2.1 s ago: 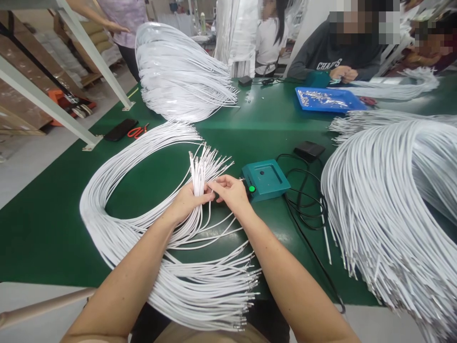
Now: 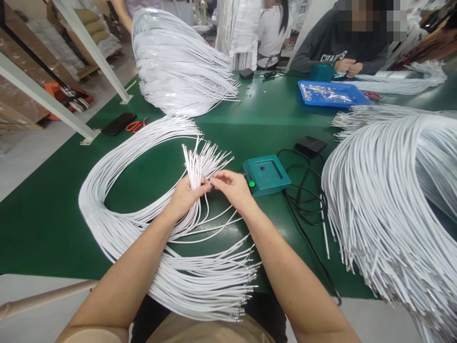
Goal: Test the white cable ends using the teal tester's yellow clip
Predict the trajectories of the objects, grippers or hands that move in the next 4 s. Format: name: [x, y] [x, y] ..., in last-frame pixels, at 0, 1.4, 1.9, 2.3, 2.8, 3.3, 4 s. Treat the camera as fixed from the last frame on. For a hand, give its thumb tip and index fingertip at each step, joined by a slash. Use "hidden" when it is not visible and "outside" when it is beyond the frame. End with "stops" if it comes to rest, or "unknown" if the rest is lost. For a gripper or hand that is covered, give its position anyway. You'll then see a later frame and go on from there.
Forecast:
looped bundle of white cables: [195, 176] [205, 176] [205, 176] [199, 175] [199, 178] stops
left hand: [211, 185]/[206, 184] [218, 188]/[214, 175] [218, 189]/[215, 178] [212, 187]/[209, 173] [212, 188]/[210, 179] [211, 185]/[210, 178] [215, 189]/[205, 186]
right hand: [210, 178]/[211, 178] [233, 176]/[228, 178] [244, 168]/[249, 154] [204, 195]/[205, 195] [194, 219]/[200, 218] [201, 228]/[209, 235] [211, 174]/[213, 182]

